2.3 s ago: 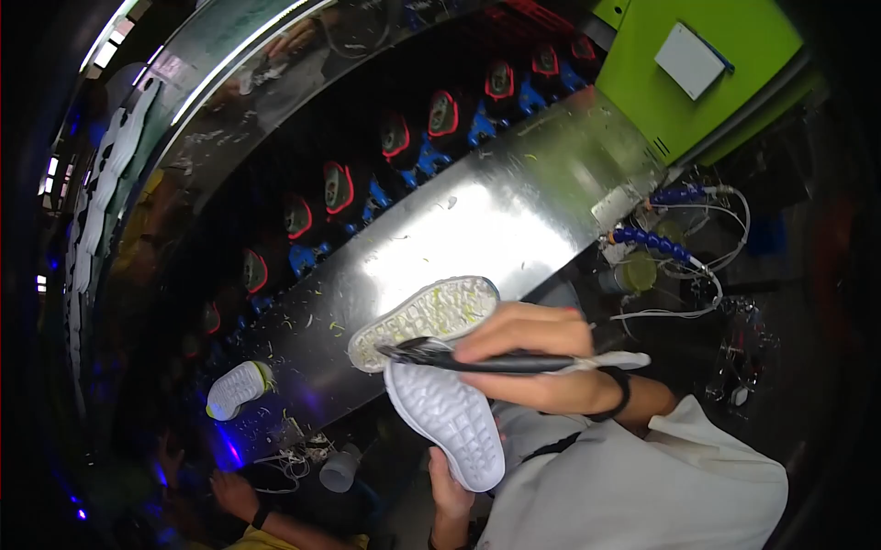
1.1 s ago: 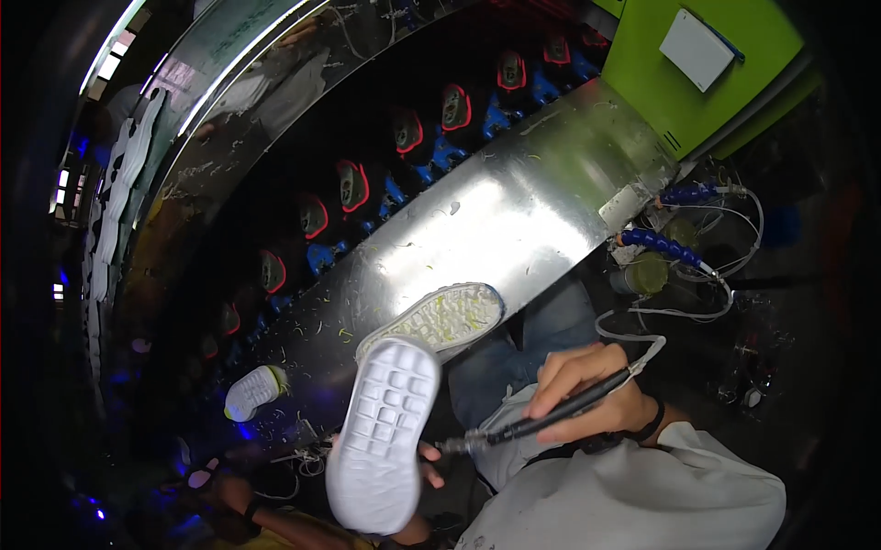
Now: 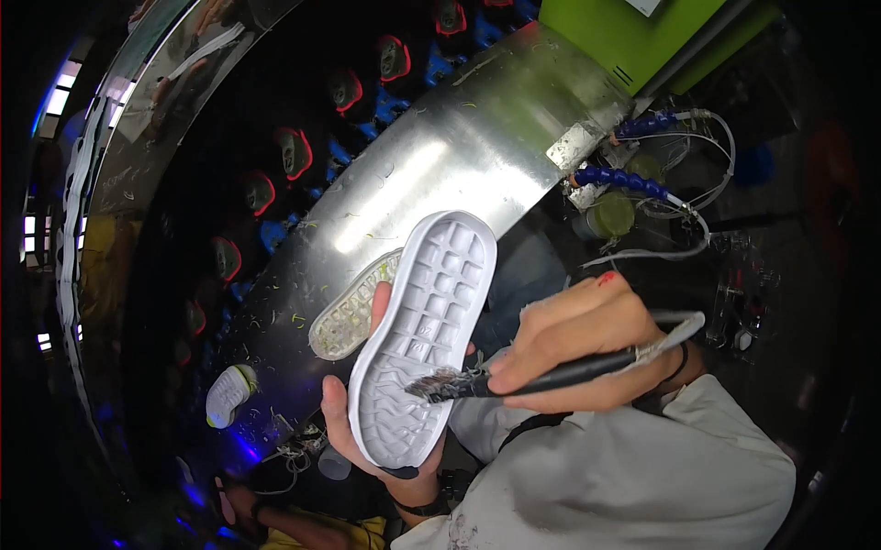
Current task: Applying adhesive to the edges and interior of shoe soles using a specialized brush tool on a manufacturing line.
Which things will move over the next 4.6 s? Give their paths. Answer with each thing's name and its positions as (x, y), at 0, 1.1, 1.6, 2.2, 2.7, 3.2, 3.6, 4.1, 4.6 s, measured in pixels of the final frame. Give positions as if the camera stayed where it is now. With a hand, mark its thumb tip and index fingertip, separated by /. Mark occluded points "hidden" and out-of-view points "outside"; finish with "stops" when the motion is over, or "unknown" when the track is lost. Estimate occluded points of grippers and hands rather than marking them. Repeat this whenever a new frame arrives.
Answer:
black adhesive brush with feed tube: (523, 379) (452, 186) (539, 299) (504, 313) (407, 411) (448, 436) (456, 371) (395, 375) (458, 400)
white shoe sole with black tip: (420, 341) (352, 335) hidden hidden hidden hidden hidden hidden hidden
white shoe sole with black tip: (92, 122) (92, 122) (90, 113) (365, 361) (363, 389) (446, 347) (373, 386) (414, 384) (370, 360)
left hand: (317, 379)/(386, 283) (289, 373)/(326, 266) (123, 111)/(100, 136) (410, 402)/(402, 359) (364, 437)/(384, 393) (364, 357)/(417, 331) (345, 404)/(370, 365) (388, 419)/(399, 373) (320, 399)/(347, 331)
right hand: (528, 426)/(509, 410) (427, 276)/(417, 240) (548, 337)/(531, 294) (495, 341)/(485, 310) (407, 450)/(382, 432) (461, 465)/(433, 454) (456, 401)/(454, 369) (391, 386)/(369, 360) (459, 466)/(431, 444)

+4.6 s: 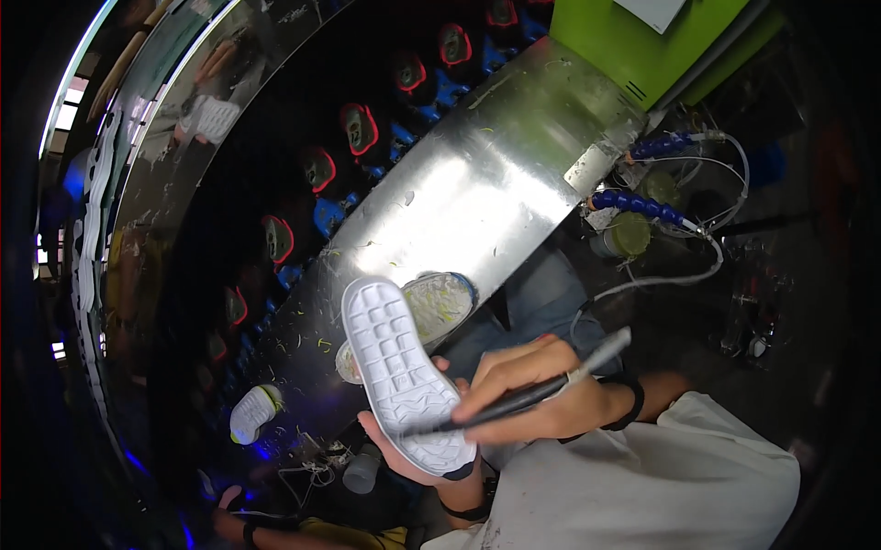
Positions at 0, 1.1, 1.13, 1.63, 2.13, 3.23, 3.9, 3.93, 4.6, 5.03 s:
black adhesive brush with feed tube: (489, 410) (510, 515) (514, 511) (399, 428) (485, 490) (564, 263) (489, 310) (475, 294) (504, 424) (518, 410)
white shoe sole with black tip: (406, 375) (445, 475) (447, 465) (406, 461) (361, 458) hidden hidden hidden hidden hidden
white shoe sole with black tip: hidden hidden hidden hidden hidden (157, 37) (448, 357) (453, 359) (425, 304) (341, 412)
left hand: (358, 412)/(382, 349) (392, 489)/(417, 435) (397, 480)/(419, 427) (383, 467)/(370, 436) (339, 472)/(313, 421) (190, 49)/(149, 82) (459, 395)/(447, 355) (449, 401)/(448, 359) (388, 353)/(439, 309) (334, 434)/(353, 377)
right hand: (490, 467)/(466, 449) (517, 525)/(499, 518) (527, 517)/(510, 509) (408, 439)/(399, 432) (506, 492)/(486, 480) (573, 275)/(570, 256) (496, 329)/(486, 305) (472, 326)/(462, 302) (506, 433)/(482, 417) (521, 432)/(503, 421)

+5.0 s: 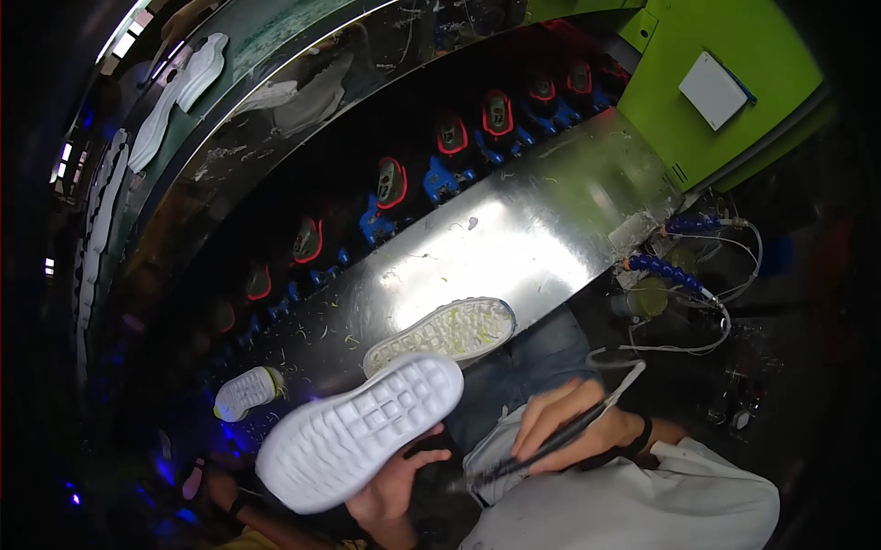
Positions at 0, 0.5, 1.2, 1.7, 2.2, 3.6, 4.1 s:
black adhesive brush with feed tube: (537, 448) (465, 434) (523, 495) (510, 455) (598, 426) (500, 470) (502, 403)
white shoe sole with black tip: (361, 432) (441, 431) (505, 371) (471, 373) hidden hidden hidden
white shoe sole with black tip: (208, 55) (208, 55) (208, 55) (208, 55) (207, 54) (498, 400) (426, 423)
left hand: (345, 453)/(373, 401) (397, 468)/(422, 417) (374, 397)/(441, 344) (340, 416)/(419, 303) (240, 70)/(196, 77) (438, 411)/(460, 389) (390, 447)/(423, 403)
right hand: (536, 470)/(523, 458) (456, 440)/(444, 417) (529, 495)/(511, 488) (498, 477)/(477, 448) (567, 462)/(559, 436) (503, 488)/(483, 476) (490, 417)/(487, 395)

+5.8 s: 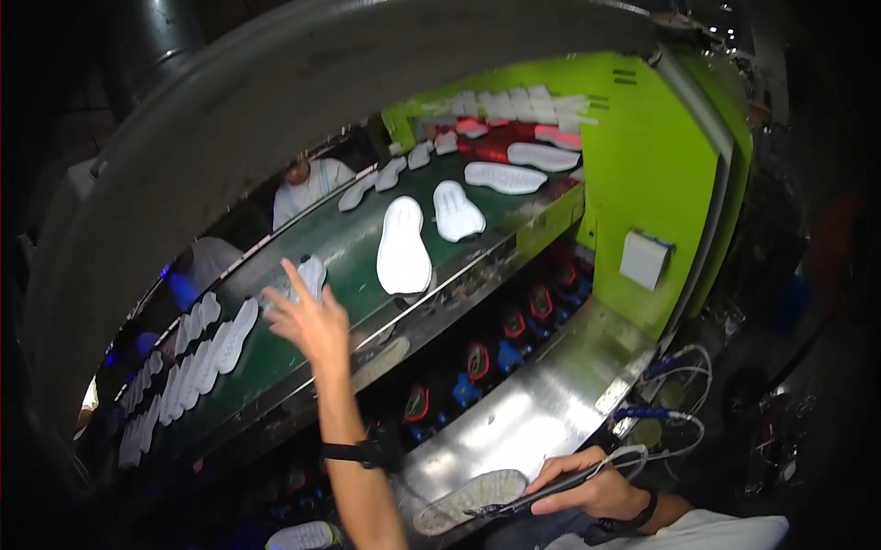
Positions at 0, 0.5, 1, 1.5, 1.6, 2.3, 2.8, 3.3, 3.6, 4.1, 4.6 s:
black adhesive brush with feed tube: (540, 494) (567, 478) outside outside (539, 531) (480, 513) (511, 544) outside outside (552, 512) (558, 498)
white shoe sole with black tip: (307, 280) (407, 474) outside (490, 497) (521, 500) (484, 543) (460, 522) (492, 506) (443, 493) (367, 238) (367, 238)
white shoe sole with black tip: (237, 334) (237, 334) hidden hidden hidden hidden hidden hidden hidden (251, 316) (405, 525)
left hand: (318, 289)/(283, 266) (457, 495)/(422, 473) outside (459, 517)/(504, 494) (472, 514)/(508, 503) outside/(462, 538) outside/(433, 517) (415, 537)/(476, 502) (379, 523)/(434, 480) (268, 348)/(235, 346) (413, 534)/(381, 521)
right hand: (535, 509)/(527, 494) (565, 494)/(561, 478) outside outside (538, 544)/(525, 532) (475, 521)/(466, 507) outside/(492, 547) outside outside (554, 526)/(547, 514) (565, 513)/(562, 494)

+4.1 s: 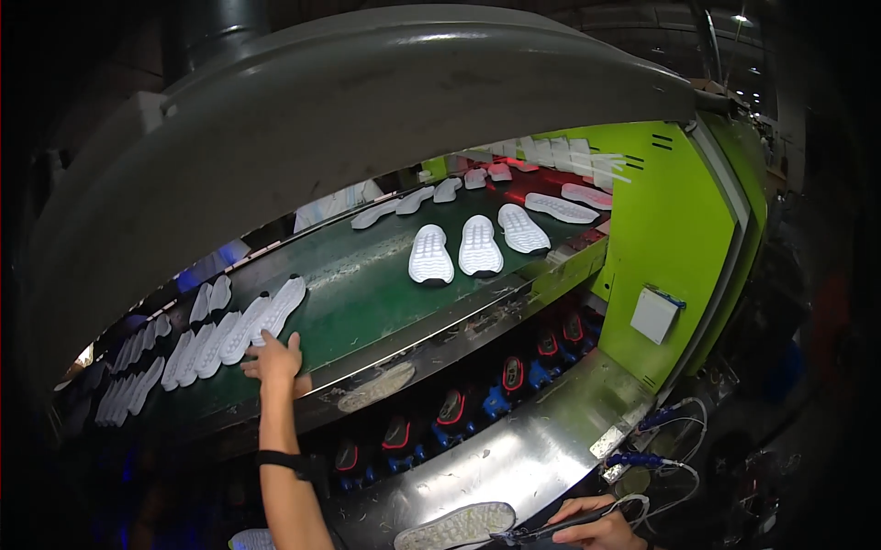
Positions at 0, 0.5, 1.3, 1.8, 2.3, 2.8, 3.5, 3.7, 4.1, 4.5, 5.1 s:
black adhesive brush with feed tube: (557, 525) (559, 518) outside outside (496, 545) outside outside outside outside (559, 540) (531, 547)
white shoe sole with black tip: (279, 309) (406, 530) outside (505, 545) outside outside (478, 546) (493, 536) (435, 461) (433, 259) (433, 259)
white shoe sole with black tip: (245, 329) (245, 329) (245, 329) (245, 329) (245, 329) (245, 329) (245, 329) (245, 329) (245, 329) (261, 312) outside
left hand: (294, 343)/(259, 333) (408, 544)/(375, 528) outside outside outside outside outside/(454, 545) outside/(477, 539) (369, 476)/(423, 421) (289, 340)/(251, 336) outside
right hand: (558, 538)/(552, 527) (564, 531)/(562, 514) outside outside outside/(480, 541) outside outside outside outside outside/(526, 545) outside/(517, 545)

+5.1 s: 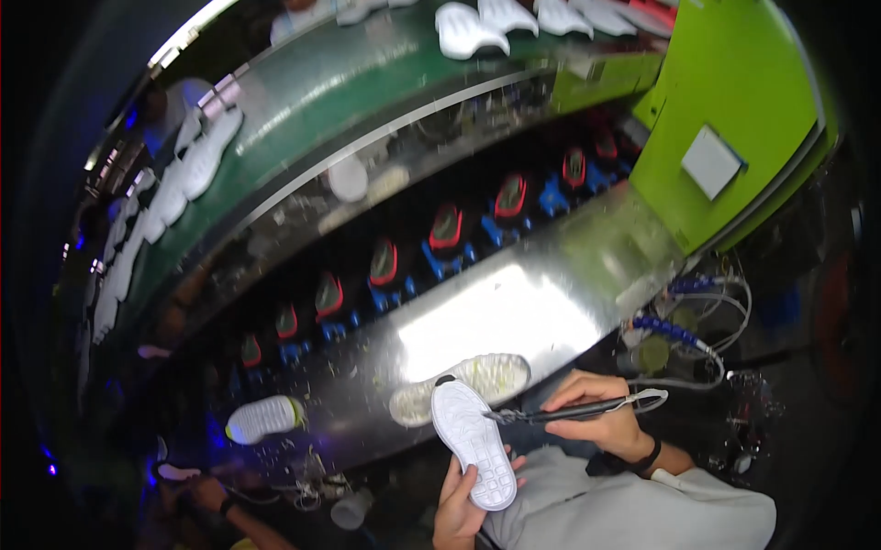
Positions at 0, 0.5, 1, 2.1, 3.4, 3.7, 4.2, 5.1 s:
black adhesive brush with feed tube: (562, 411) (492, 461) (539, 464) (491, 502) (530, 509) (476, 358) (568, 420) (501, 421)
white shoe sole with black tip: (474, 443) (448, 455) (530, 414) (462, 439) (465, 420) (420, 414) (412, 50) (412, 50)
white shoe sole with black tip: (212, 151) (212, 151) (212, 151) (212, 151) (212, 151) (212, 151) (212, 151) (460, 463)
left hand: (472, 462)/(483, 439) (433, 493)/(456, 463) (461, 428)/(506, 414) (428, 468)/(461, 430) (386, 453)/(449, 395) (365, 452)/(399, 392) (246, 139)/(202, 128) (438, 493)/(466, 465)
right hand: (549, 426)/(548, 406) (482, 484)/(469, 467) (537, 486)/(526, 475) (490, 515)/(479, 500) (524, 531)/(502, 511) (473, 370)/(467, 357) (564, 440)/(562, 419) (493, 446)/(490, 427)

